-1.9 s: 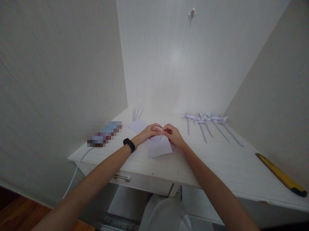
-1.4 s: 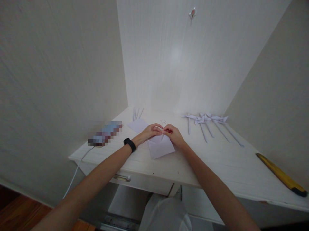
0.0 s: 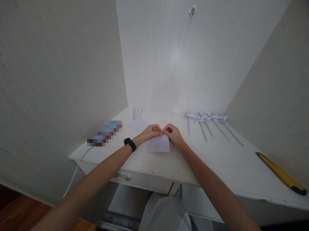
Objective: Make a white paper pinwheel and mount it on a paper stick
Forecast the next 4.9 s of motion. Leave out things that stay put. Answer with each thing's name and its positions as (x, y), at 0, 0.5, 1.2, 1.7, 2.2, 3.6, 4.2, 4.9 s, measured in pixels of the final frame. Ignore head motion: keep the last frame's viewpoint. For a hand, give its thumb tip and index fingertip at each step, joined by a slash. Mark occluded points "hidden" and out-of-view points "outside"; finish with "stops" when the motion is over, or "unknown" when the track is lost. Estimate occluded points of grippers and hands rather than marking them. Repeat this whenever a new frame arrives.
white paper square with diagonal slits: (159, 144) (158, 143) (158, 144) (158, 143) (158, 143) (155, 138) stops
red-handled scissors: (169, 131) (169, 131) (169, 131) (169, 131) (169, 131) (168, 132) (172, 125) (168, 127)
left hand: (163, 134)/(162, 132) (163, 134)/(162, 132) (163, 133)/(162, 132) (162, 132)/(161, 132) (163, 133)/(161, 132) (159, 128)/(159, 128) (158, 126)/(158, 126) (159, 126)/(159, 125)
right hand: (162, 131)/(164, 132) (162, 131)/(163, 131) (163, 131)/(164, 132) (163, 131)/(163, 131) (163, 131)/(164, 132) (167, 134)/(169, 132) (172, 126)/(171, 123) (166, 131)/(168, 125)

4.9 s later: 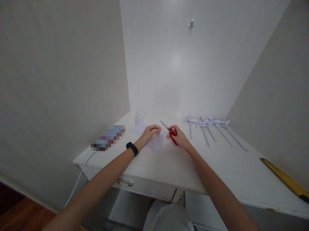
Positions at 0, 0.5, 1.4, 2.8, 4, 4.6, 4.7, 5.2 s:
right hand: (168, 135)/(169, 129) (168, 134)/(170, 130) (165, 137)/(166, 133) (168, 139)/(167, 134) (168, 139)/(167, 134) (172, 135)/(174, 132) (172, 135)/(175, 132) (175, 137)/(175, 131)

